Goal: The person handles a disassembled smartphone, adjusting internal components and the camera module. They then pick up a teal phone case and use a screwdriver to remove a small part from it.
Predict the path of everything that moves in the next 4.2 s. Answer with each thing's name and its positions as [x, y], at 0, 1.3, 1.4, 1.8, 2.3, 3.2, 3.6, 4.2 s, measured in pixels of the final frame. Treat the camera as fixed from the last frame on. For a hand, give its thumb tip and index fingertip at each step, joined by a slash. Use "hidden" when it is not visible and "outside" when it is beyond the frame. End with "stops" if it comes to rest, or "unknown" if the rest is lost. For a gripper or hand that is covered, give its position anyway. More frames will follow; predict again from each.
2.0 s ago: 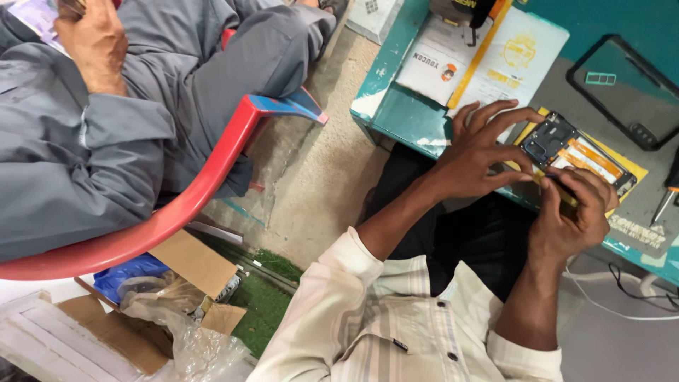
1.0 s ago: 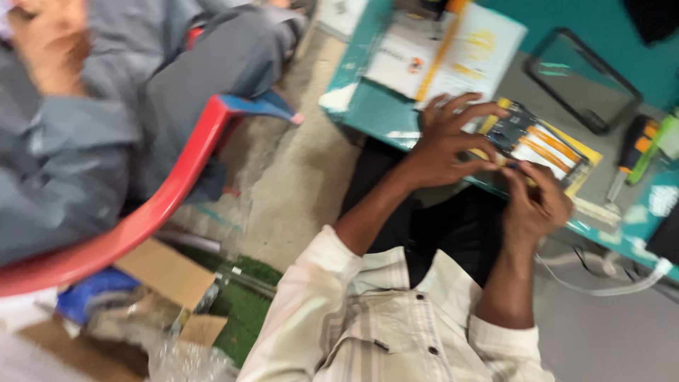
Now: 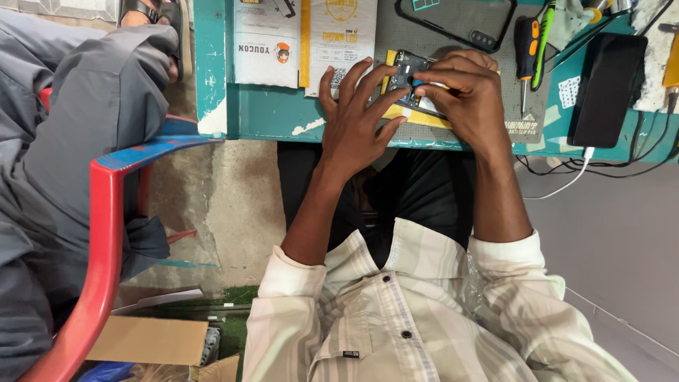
disassembled smartphone: [426, 87] [426, 83] [426, 83] [427, 83] [436, 84] stops
left hand: [406, 124]/[407, 92] [408, 120]/[401, 80] [407, 121]/[402, 79] [407, 120]/[400, 80] [400, 111]/[399, 81] [407, 114]/[407, 88] [406, 110]/[406, 85] [405, 109]/[406, 83]
right hand: [415, 92]/[418, 72] [425, 89]/[420, 82] [425, 88]/[423, 81] [434, 94]/[424, 87] [426, 112]/[419, 90] stops

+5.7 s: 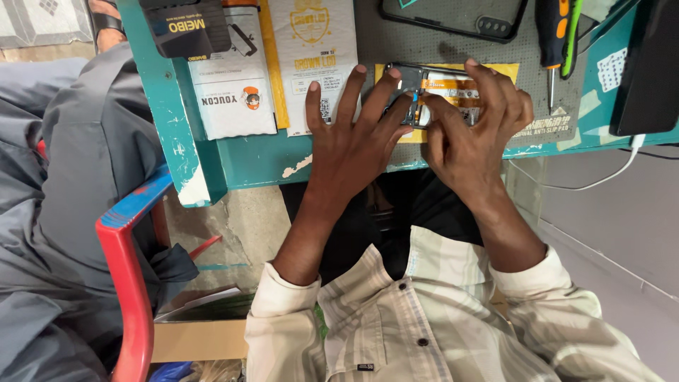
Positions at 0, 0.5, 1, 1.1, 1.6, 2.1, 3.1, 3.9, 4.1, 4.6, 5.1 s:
disassembled smartphone: [441, 97] [442, 97] [438, 99] [438, 99] [438, 97] [430, 98] [420, 98] [412, 92] [416, 94] [437, 98] [441, 98]
left hand: [409, 126]/[400, 98] [401, 129]/[400, 99] [395, 124]/[405, 97] [396, 122]/[403, 99] [393, 123]/[401, 100] [398, 121]/[402, 98] stops
right hand: [438, 117]/[425, 101] [431, 129]/[419, 121] [431, 121]/[414, 120] [432, 117]/[413, 120] [430, 117]/[413, 120] [422, 112]/[423, 99] [418, 106]/[421, 92] [418, 113]/[420, 101] [419, 108]/[423, 98] [434, 135]/[441, 59] [436, 126]/[452, 46]

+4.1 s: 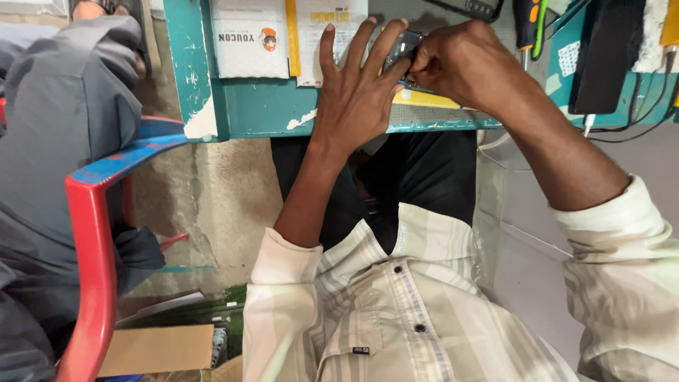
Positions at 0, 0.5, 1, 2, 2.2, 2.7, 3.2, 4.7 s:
disassembled smartphone: [418, 59] [437, 63] [441, 63] [455, 220] [461, 224] [471, 237] [484, 240] [472, 238]
left hand: [402, 85]/[404, 62] [397, 83]/[406, 61] [399, 83]/[399, 51] [441, 228]/[447, 192] [450, 233]/[451, 188] [442, 246]/[446, 206] [457, 253]/[458, 213] [448, 247]/[445, 213]
right hand: [420, 75]/[423, 64] [432, 100]/[445, 22] [433, 94]/[455, 11] [467, 200]/[470, 149] [464, 206]/[473, 153] [476, 223]/[502, 181] [482, 231]/[519, 195] [472, 228]/[507, 198]

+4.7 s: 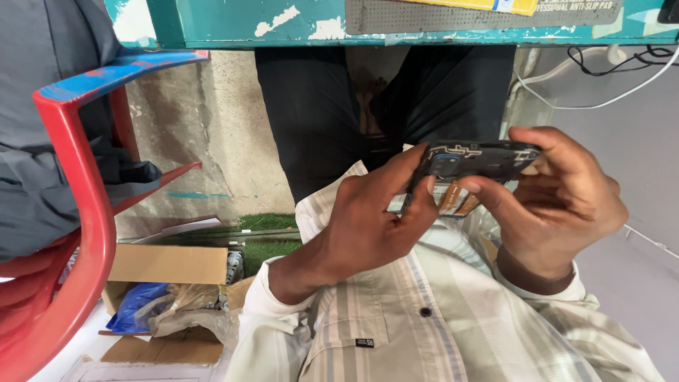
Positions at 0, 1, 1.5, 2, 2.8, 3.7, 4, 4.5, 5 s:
disassembled smartphone: [465, 177] [459, 178] [441, 176] [440, 176] [439, 173] [436, 169] [434, 166] stops
left hand: [433, 186]/[433, 143] [427, 190]/[425, 154] [421, 175]/[423, 142] [413, 175]/[419, 148] [414, 172]/[414, 149] [411, 165]/[414, 137] [412, 165]/[416, 136] [411, 162]/[416, 135] [411, 156]/[415, 141]
right hand: [469, 166]/[521, 127] [463, 168]/[507, 123] [447, 160]/[477, 122] [447, 160]/[474, 122] [444, 160]/[474, 123] [439, 155]/[470, 112] [438, 154]/[469, 111] [440, 152]/[468, 110] [437, 150]/[465, 105]

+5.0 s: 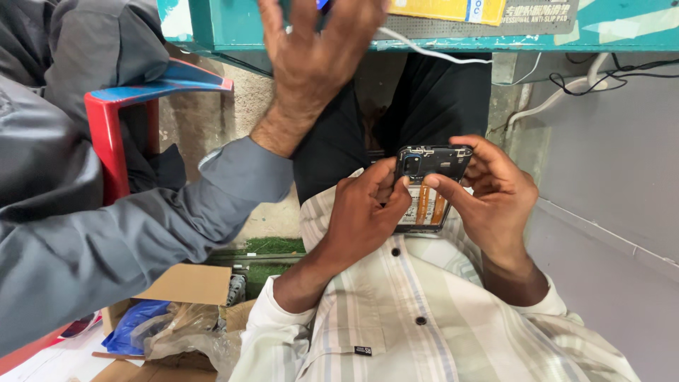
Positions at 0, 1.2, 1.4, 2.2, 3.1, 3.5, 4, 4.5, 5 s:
disassembled smartphone: [429, 188] [418, 159] [417, 159] [409, 156] [408, 155] [417, 163] [421, 162] [423, 160] [423, 155]
white charging cable: [430, 53] [430, 53] [430, 53] [430, 53] [558, 120] [543, 120] [533, 117] [544, 98] [540, 96]
left hand: [408, 182]/[411, 169] [397, 139]/[404, 120] [395, 142]/[403, 122] [386, 138]/[394, 117] [380, 135]/[389, 123] [388, 145]/[399, 126] [392, 144]/[405, 125] [393, 142]/[406, 128] [394, 136]/[404, 124]
right hand: [431, 177]/[454, 138] [421, 134]/[440, 84] [421, 135]/[438, 83] [434, 112]/[448, 62] [559, 113]/[560, 109] [548, 106]/[542, 105] [541, 100]/[537, 100] [563, 71]/[562, 66] [590, 47]/[597, 44]

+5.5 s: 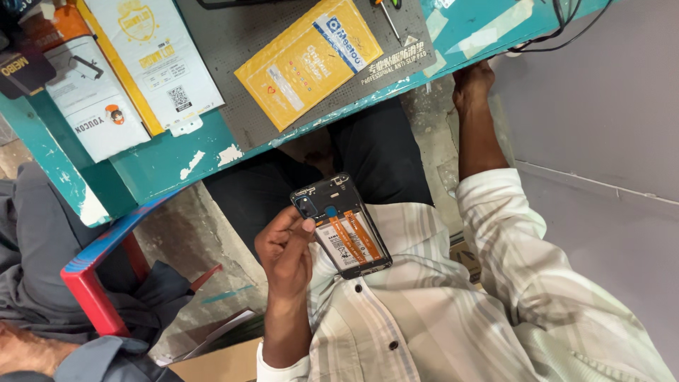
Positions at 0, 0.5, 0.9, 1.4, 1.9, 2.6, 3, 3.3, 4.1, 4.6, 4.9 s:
disassembled smartphone: [341, 225] [344, 222] [354, 217] [355, 221] [353, 222] [356, 227] [357, 232] [359, 233] [364, 234] [363, 229] [365, 226]
left hand: [308, 223]/[314, 203] [313, 219]/[321, 204] [325, 211]/[333, 193] [330, 217]/[339, 198] [330, 222]/[338, 200] [336, 234]/[333, 206] [337, 242]/[331, 211] [338, 245]/[327, 213] [343, 246]/[334, 212] [338, 233]/[340, 202] [338, 228]/[343, 200]
right hand: [466, 34]/[467, 14] [441, 78]/[461, 77] [420, 158]/[429, 123] [355, 200]/[335, 150] [348, 207]/[340, 154] [355, 214]/[350, 160] [354, 224]/[353, 164] [357, 222]/[360, 181] [366, 221]/[366, 175] [363, 213]/[355, 156] [362, 209]/[351, 152]

